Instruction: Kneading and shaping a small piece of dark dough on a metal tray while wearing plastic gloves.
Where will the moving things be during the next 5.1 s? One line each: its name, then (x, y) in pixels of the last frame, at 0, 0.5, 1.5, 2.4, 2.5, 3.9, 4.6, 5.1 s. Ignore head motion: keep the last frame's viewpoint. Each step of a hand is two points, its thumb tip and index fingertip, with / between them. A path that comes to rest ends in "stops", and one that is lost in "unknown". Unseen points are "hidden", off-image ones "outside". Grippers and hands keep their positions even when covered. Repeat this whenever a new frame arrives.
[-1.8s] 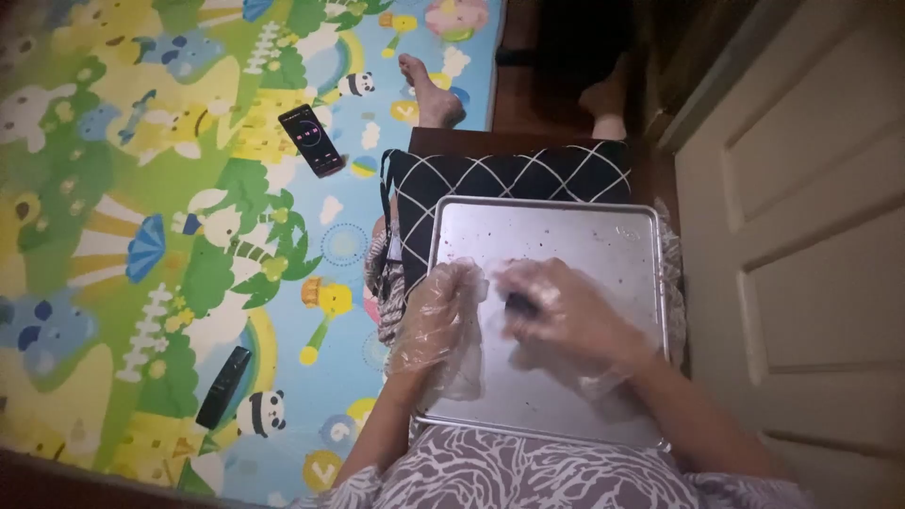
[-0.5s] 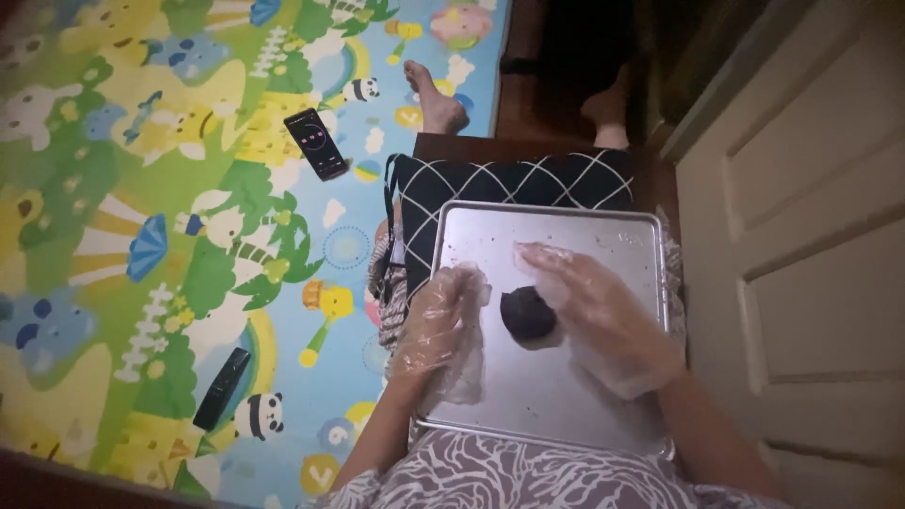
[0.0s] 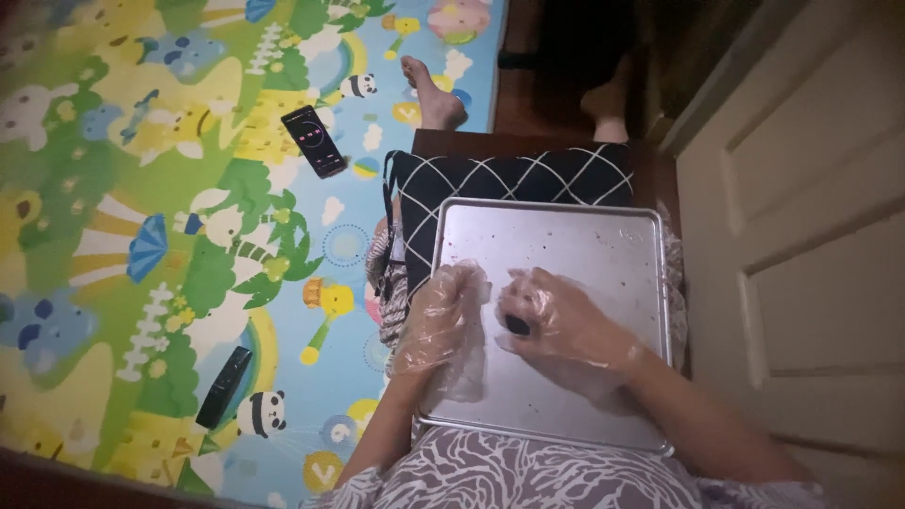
dark dough ball: (523, 322) (551, 335) (516, 328) (516, 316) (520, 308) (525, 306) (523, 317) (542, 332)
right hand: (504, 346)/(499, 313) (535, 350)/(531, 328) (486, 340)/(487, 324) (515, 320)/(499, 283) (526, 289)/(502, 263) (521, 341)/(507, 271) (512, 341)/(503, 310) (530, 344)/(529, 335)

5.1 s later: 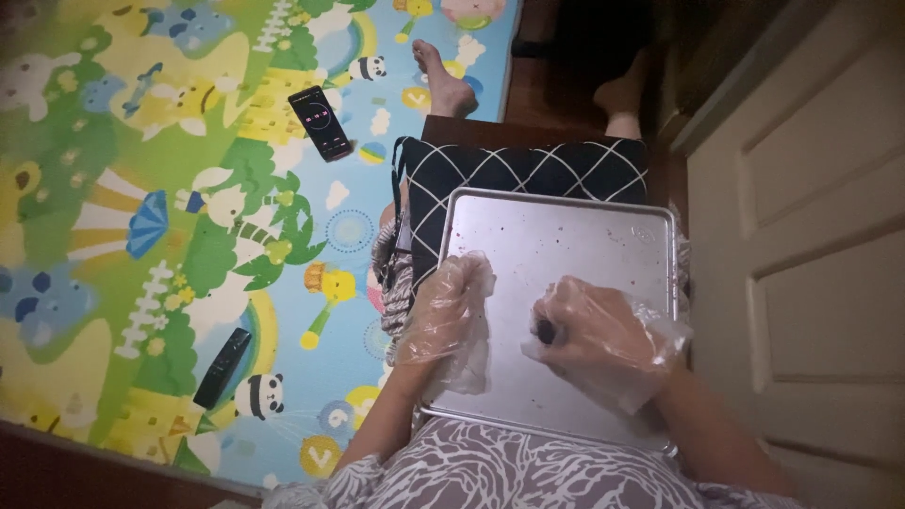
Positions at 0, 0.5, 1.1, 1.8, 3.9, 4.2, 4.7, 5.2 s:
dark dough ball: (550, 329) (532, 309) (529, 310) (547, 321) (538, 300) stops
left hand: (476, 280)/(486, 274) (473, 283)/(479, 270) (479, 283)/(482, 274) (563, 352)/(573, 331) (543, 241)/(558, 241) (488, 207)/(510, 193) (532, 256)/(531, 238) (560, 306)/(547, 199)
right hand: (537, 341)/(536, 331) (535, 344)/(511, 286) (537, 317)/(523, 321) (584, 291)/(578, 266) (583, 280)/(575, 264) (576, 292)/(565, 263) (532, 293)/(515, 296) (537, 375)/(560, 253)

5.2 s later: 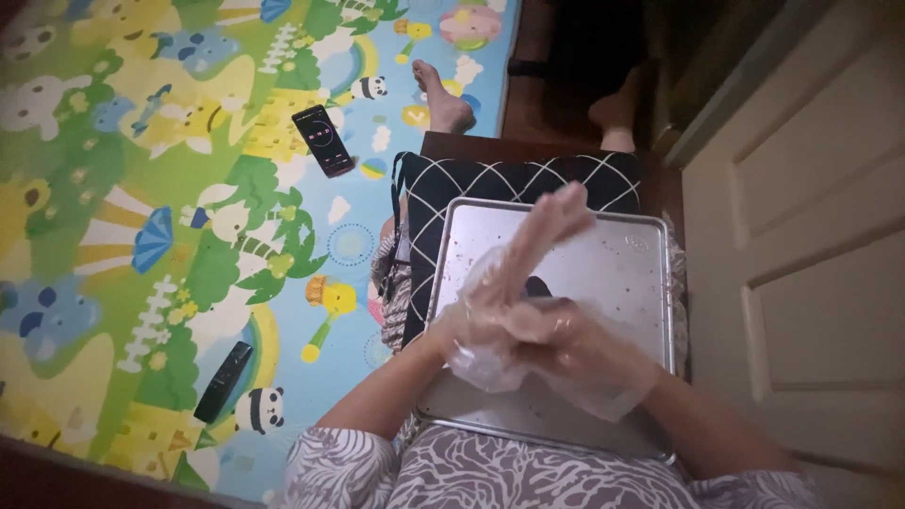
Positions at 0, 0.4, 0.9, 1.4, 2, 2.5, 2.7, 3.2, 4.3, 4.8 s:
dark dough ball: (534, 297) (536, 307) (541, 316) (541, 312) (517, 322) stops
left hand: (553, 301)/(538, 198) (604, 346)/(631, 285) (552, 325)/(551, 329) (565, 249)/(555, 274) (476, 214)/(499, 248) (482, 227)/(495, 236) (483, 222)/(503, 227) (472, 215)/(493, 244) (475, 216)/(496, 245) (472, 223)/(496, 243)
right hand: (534, 373)/(555, 254) (571, 353)/(557, 343) (570, 312)/(564, 297) (588, 287)/(576, 259) (508, 332)/(504, 311) (521, 324)/(490, 283) (519, 310)/(489, 264) (508, 359)/(477, 299) (522, 317)/(491, 295) (487, 345)/(475, 285)

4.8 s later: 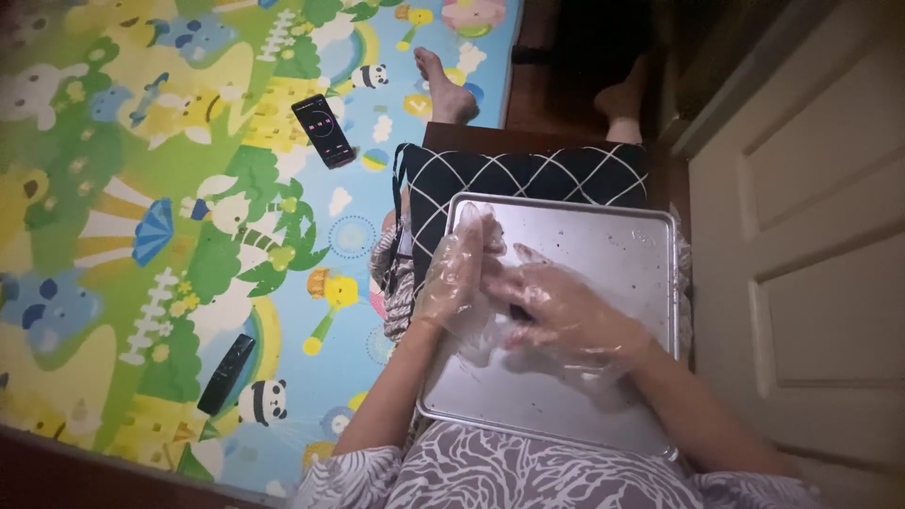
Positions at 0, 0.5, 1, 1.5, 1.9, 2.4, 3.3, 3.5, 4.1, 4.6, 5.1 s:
dark dough ball: (525, 311) (531, 317) (563, 328) (543, 309) (533, 316) (560, 325) (526, 313) (529, 312) (536, 315) (544, 321) (568, 343)
left hand: (478, 217)/(502, 236) (473, 208)/(498, 228) (471, 214)/(497, 234) (496, 230)/(505, 245) (472, 217)/(499, 232) (490, 228)/(501, 242) (474, 227)/(503, 244) (481, 217)/(504, 239) (474, 228)/(500, 239) (473, 212)/(503, 238) (492, 250)/(503, 239)
right hand: (494, 341)/(480, 279) (515, 335)/(516, 309) (541, 346)/(530, 321) (543, 304)/(514, 267) (507, 342)/(506, 311) (527, 337)/(522, 322) (501, 347)/(495, 302) (503, 340)/(503, 311) (519, 336)/(525, 310) (527, 337)/(534, 315) (543, 369)/(550, 356)

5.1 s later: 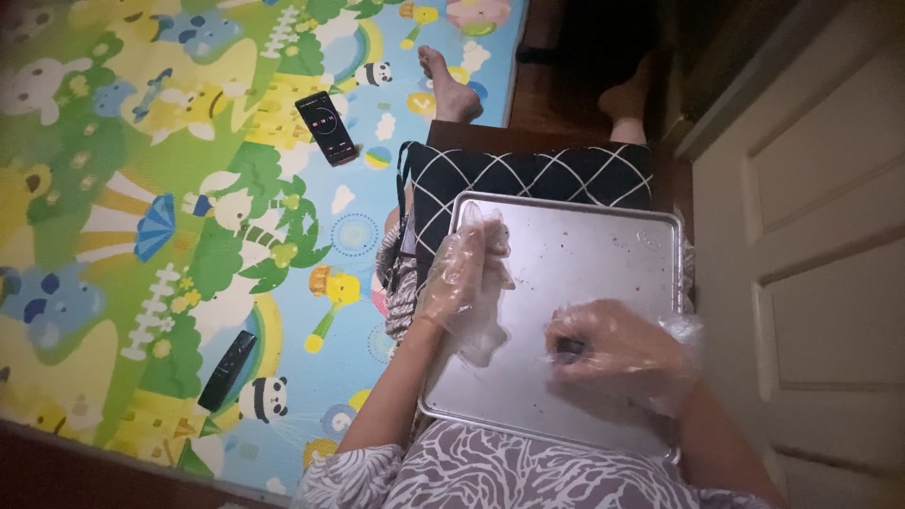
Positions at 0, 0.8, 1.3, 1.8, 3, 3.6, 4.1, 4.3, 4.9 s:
dark dough ball: (571, 345) (542, 333) (562, 344) (539, 318) (534, 338) (552, 307) (564, 297) (564, 297) (542, 315)
left hand: (496, 251)/(506, 240) (499, 225)/(525, 241) (479, 225)/(511, 248) (501, 251)/(506, 240) (497, 250)/(506, 241) (489, 221)/(521, 239) (688, 306)/(698, 301) (778, 301)/(804, 304) (496, 256)/(498, 268)
right hand: (546, 371)/(553, 358) (521, 364)/(517, 319) (575, 364)/(561, 345) (538, 364)/(508, 300) (538, 364)/(524, 327) (560, 343)/(539, 267) (611, 263)/(585, 184) (562, 246)/(551, 157) (530, 336)/(517, 302)

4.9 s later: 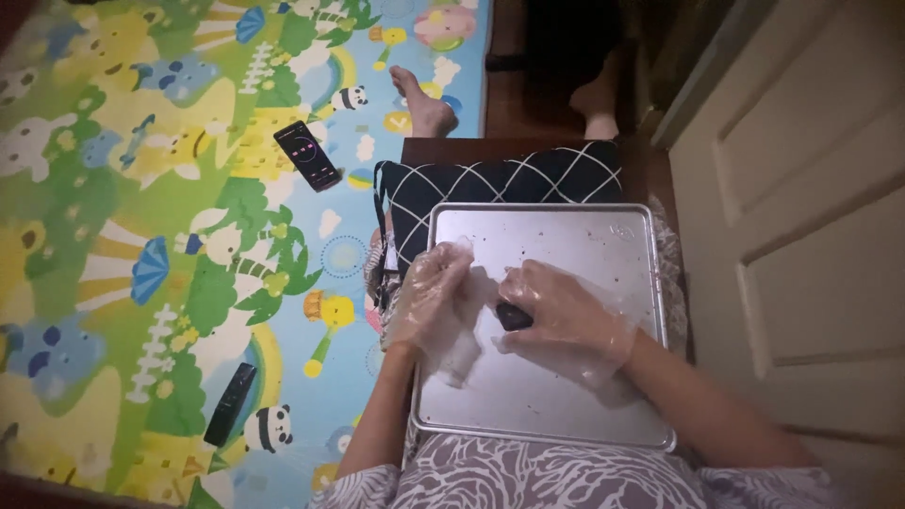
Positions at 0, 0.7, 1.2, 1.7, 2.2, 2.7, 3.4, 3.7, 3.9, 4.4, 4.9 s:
dark dough ball: (516, 315) (521, 319) (521, 318) (523, 319) (533, 329) (528, 305) (557, 306) (562, 310) (561, 301) (554, 308) (522, 310)
left hand: (468, 263)/(473, 274) (472, 259)/(473, 282) (471, 263)/(472, 282) (468, 264)/(471, 280) (477, 271)/(481, 279) (491, 274)/(487, 274) (569, 342)/(586, 315) (577, 317)/(580, 308) (567, 305)/(566, 309) (554, 276)/(560, 246) (480, 196)/(493, 202)
right hand: (508, 337)/(494, 305) (515, 348)/(506, 309) (509, 348)/(507, 312) (511, 345)/(506, 307) (527, 355)/(518, 327) (531, 311)/(514, 266) (575, 226)/(570, 209) (572, 225)/(571, 210) (573, 232)/(570, 209) (583, 232)/(573, 211) (494, 343)/(501, 293)

